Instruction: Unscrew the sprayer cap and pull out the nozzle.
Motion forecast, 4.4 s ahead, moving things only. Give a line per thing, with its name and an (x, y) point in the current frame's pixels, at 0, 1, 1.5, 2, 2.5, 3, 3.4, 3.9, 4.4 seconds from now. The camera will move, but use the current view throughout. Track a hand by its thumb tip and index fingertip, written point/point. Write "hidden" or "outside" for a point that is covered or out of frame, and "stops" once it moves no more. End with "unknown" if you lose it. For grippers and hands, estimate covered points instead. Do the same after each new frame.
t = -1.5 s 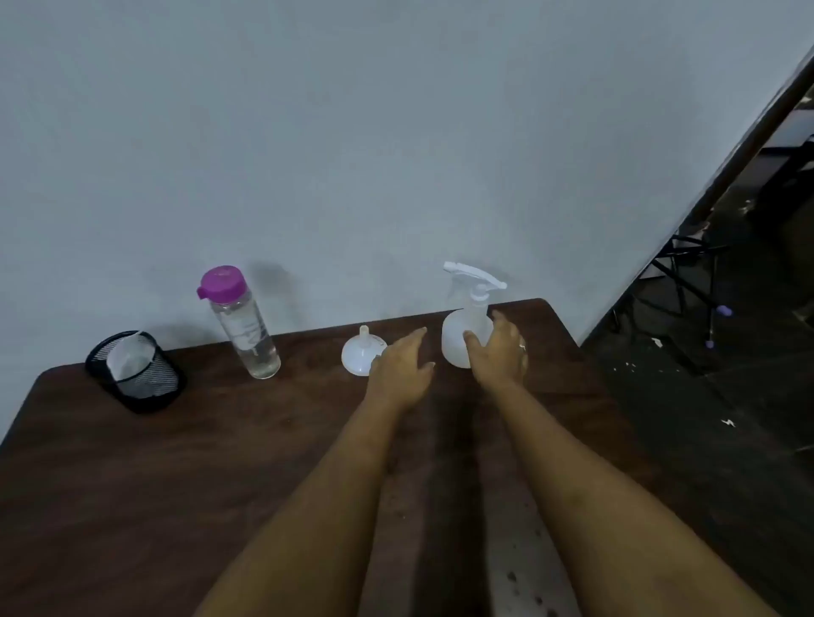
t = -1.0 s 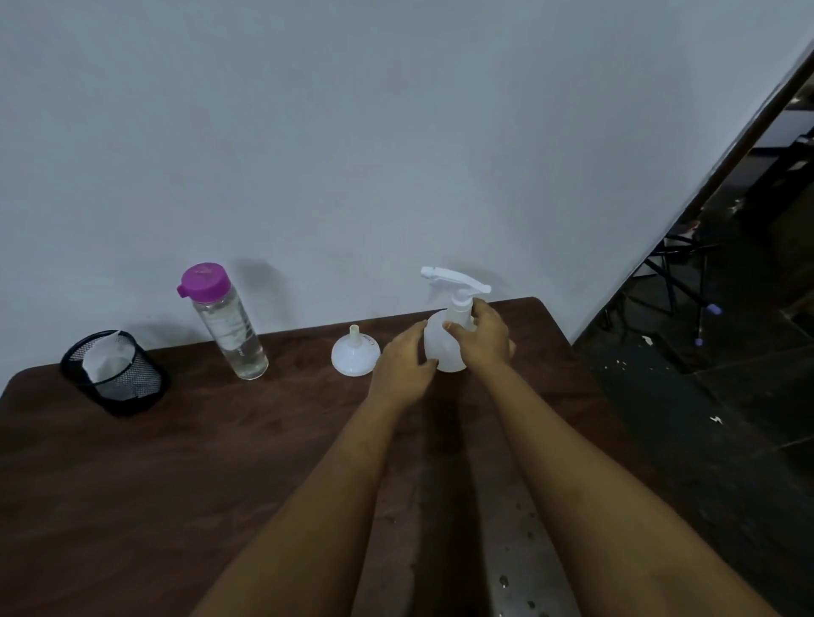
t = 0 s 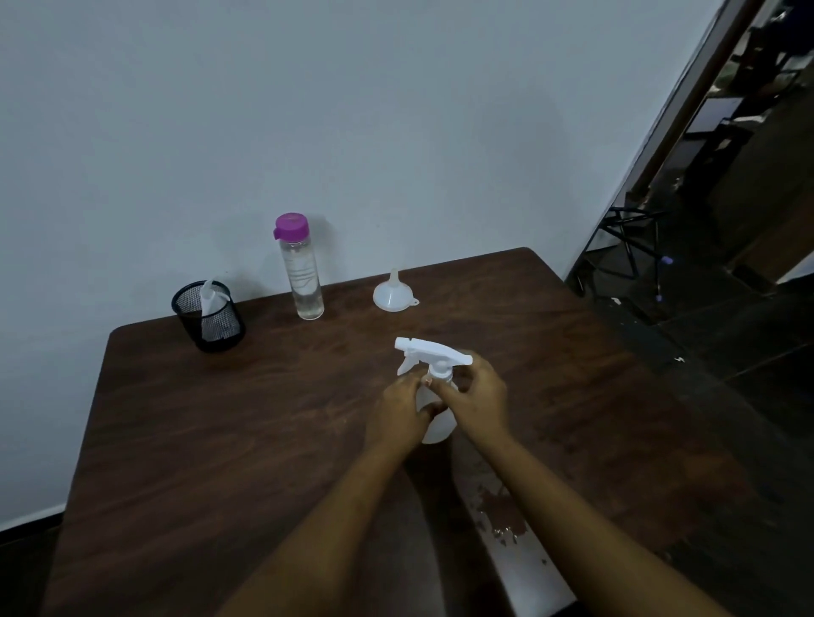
white trigger sprayer head with tube: (435, 355) (431, 351) (432, 350) (432, 350) (435, 350) (436, 345) (437, 343) (437, 339) (451, 304)
left hand: (441, 398)/(438, 368) (439, 396)/(418, 365) (438, 399)/(419, 369) (440, 395)/(422, 364) (442, 396)/(426, 371) stops
right hand: (426, 376)/(440, 354) (435, 377)/(459, 320) (431, 372)/(442, 356) (420, 364)/(449, 350) (417, 369)/(472, 315) (422, 367)/(456, 317) (431, 369)/(448, 324) (433, 359)/(442, 323) (446, 328)/(457, 296)

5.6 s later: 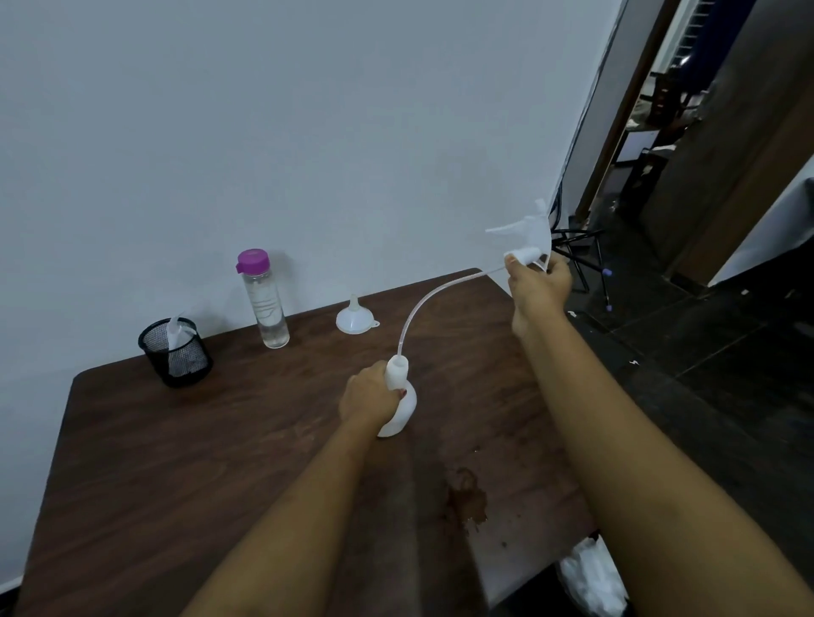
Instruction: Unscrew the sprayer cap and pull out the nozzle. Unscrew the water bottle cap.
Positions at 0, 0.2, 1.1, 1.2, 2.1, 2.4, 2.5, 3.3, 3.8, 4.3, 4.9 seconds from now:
white spray bottle body: (396, 402) (398, 398) (405, 358) (405, 357) (396, 353) stops
white trigger sprayer head with tube: (534, 235) (542, 265) (524, 328) (522, 333) (464, 334) stops
clear water bottle: (266, 309) (266, 309) (266, 309) (266, 309) (266, 309) (266, 309) (266, 309) (274, 325) (299, 322) (295, 311) (291, 316)
purple bottle cap: (253, 261) (253, 261) (253, 261) (253, 261) (253, 261) (253, 261) (253, 261) (255, 273) (280, 256) (275, 234) (270, 237)
left hand: (404, 385)/(388, 367) (406, 383)/(388, 364) (410, 353)/(394, 332) (411, 350)/(395, 329) (369, 354)/(353, 317) (292, 325)/(266, 304) (278, 322)/(250, 301) (276, 273)/(258, 253) (304, 250)/(276, 244) (302, 227)/(276, 226) (294, 236)/(280, 222)
right hand: (504, 258)/(528, 254) (516, 281)/(532, 279) unknown

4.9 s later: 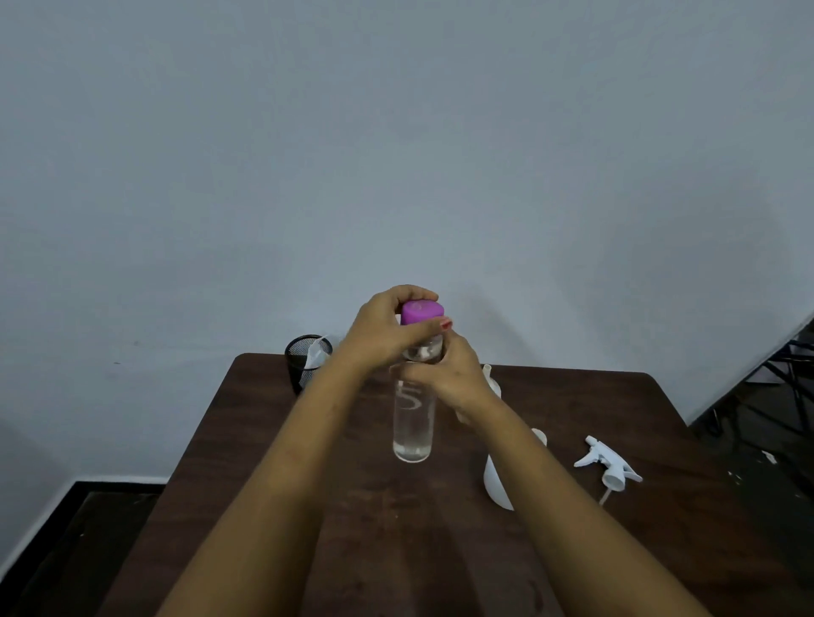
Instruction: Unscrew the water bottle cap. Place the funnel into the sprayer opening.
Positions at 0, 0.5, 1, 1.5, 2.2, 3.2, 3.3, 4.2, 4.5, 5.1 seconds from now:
clear water bottle: (416, 396) (440, 384) (441, 404) (458, 422) (450, 416) (435, 404) stops
purple bottle cap: (422, 313) (443, 301) (449, 319) (472, 339) (452, 349) (380, 457) stops
white plastic funnel: (491, 384) (491, 384) (491, 384) (491, 384) (491, 384) (491, 384) (491, 384) (479, 391) (487, 387) (524, 414)
left hand: (447, 321)/(437, 299) (449, 318)/(413, 264) (488, 341)/(456, 284) (489, 354)/(469, 310) (481, 351)/(448, 329) (382, 470)/(380, 440) (382, 469)/(379, 440) (496, 492)/(481, 435) (480, 493)/(482, 429) (526, 466)/(503, 419)
right hand: (390, 372)/(405, 338) (414, 350)/(432, 318) (418, 374)/(432, 342) (434, 388)/(456, 354) (421, 401)/(444, 370) (426, 421)/(441, 375) (451, 413)/(453, 372) (482, 388)/(481, 373) (492, 379)/(496, 367) (558, 422)/(553, 409)

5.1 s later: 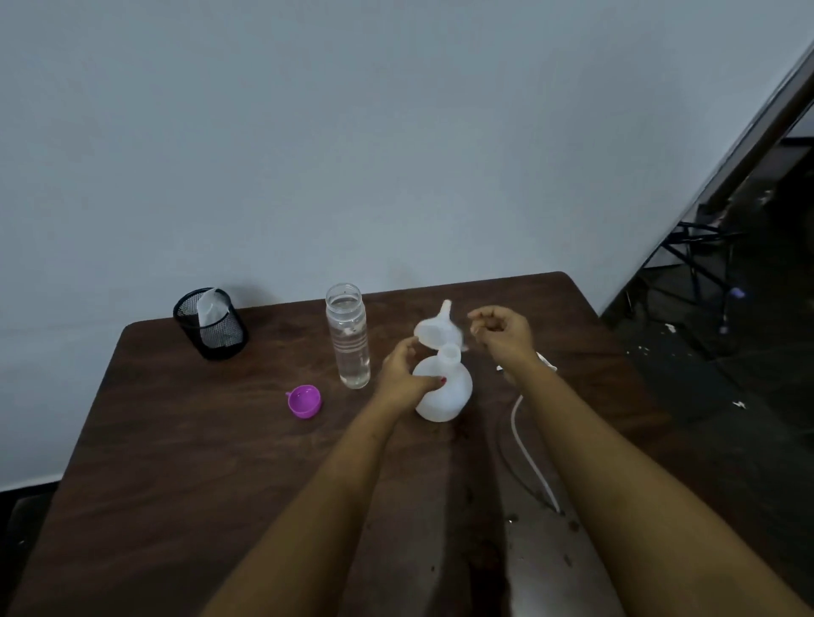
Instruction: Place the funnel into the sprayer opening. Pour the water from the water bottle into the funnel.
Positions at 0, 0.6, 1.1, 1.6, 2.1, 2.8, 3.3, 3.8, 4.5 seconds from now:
white spray bottle body: (443, 387) (444, 381) (438, 363) (442, 364) (436, 383) (416, 394) (361, 410) (360, 404) (359, 403)
clear water bottle: (350, 337) (350, 337) (350, 337) (350, 337) (350, 337) (350, 337) (351, 312) (390, 316) (430, 312)
white plastic funnel: (439, 331) (439, 331) (460, 249) (464, 284) (439, 326) (336, 351) stops
left hand: (444, 380)/(421, 339) (457, 386)/(441, 351) (448, 363)/(432, 336) (453, 354)/(440, 331) (444, 370)/(428, 348) (419, 386)/(406, 354) (364, 398)/(349, 371) stops
right hand: (473, 332)/(467, 320) (455, 314)/(433, 270) (456, 269)/(461, 267) (462, 314)/(469, 311) (441, 353)/(446, 346) (479, 323)/(463, 279) (344, 347)/(349, 305) (367, 332)/(379, 302) (420, 328)/(410, 293)

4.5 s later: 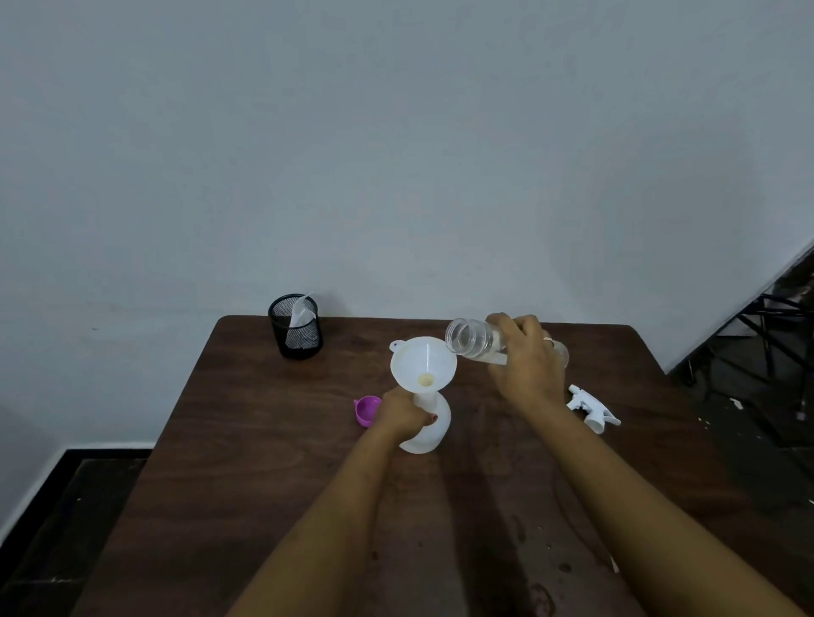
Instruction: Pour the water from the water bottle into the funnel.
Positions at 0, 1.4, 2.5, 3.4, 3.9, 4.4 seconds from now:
clear water bottle: (506, 345) (525, 340) (525, 332) (528, 327) stops
right hand: (496, 358)/(491, 324) (520, 356)/(500, 319) (522, 354)/(500, 315) (529, 352)/(502, 310) (534, 353)/(502, 309) (536, 355)/(506, 309)

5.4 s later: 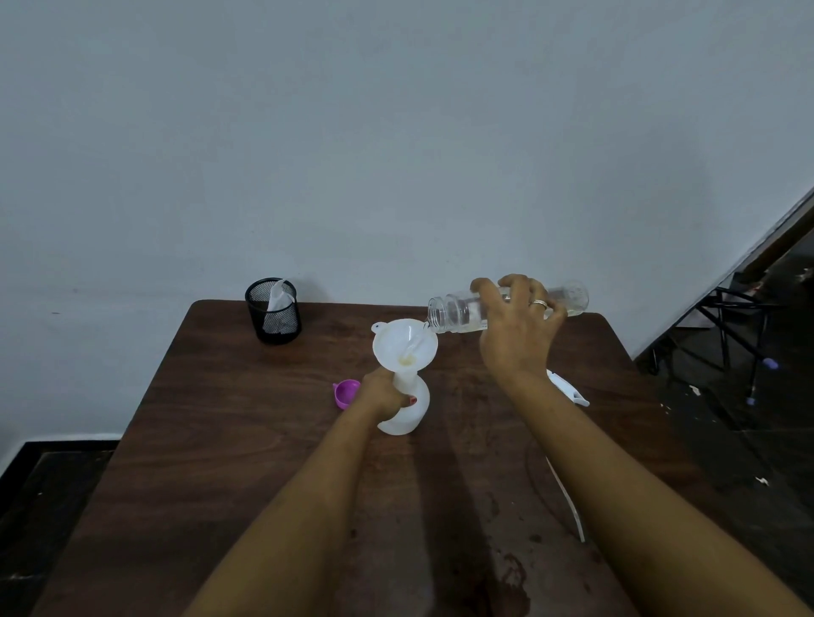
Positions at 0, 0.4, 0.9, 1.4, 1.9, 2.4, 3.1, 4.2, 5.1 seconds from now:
clear water bottle: (507, 307) (507, 305) (509, 304) (510, 301) (511, 298) (512, 295) (511, 289) (493, 284) (503, 327)
left hand: (415, 397)/(399, 366) (415, 398)/(399, 368) (416, 396)/(398, 366) (416, 397)/(398, 366) (416, 397)/(398, 366) (416, 396)/(399, 367) (416, 396)/(399, 369) (410, 384)/(398, 351) (386, 408)/(379, 368)
right hand: (508, 335)/(483, 293) (507, 333)/(484, 292) (507, 332)/(484, 291) (506, 330)/(485, 288) (507, 326)/(484, 286) (506, 318)/(485, 282) (505, 320)/(483, 278) (466, 306)/(456, 282) (480, 336)/(515, 306)

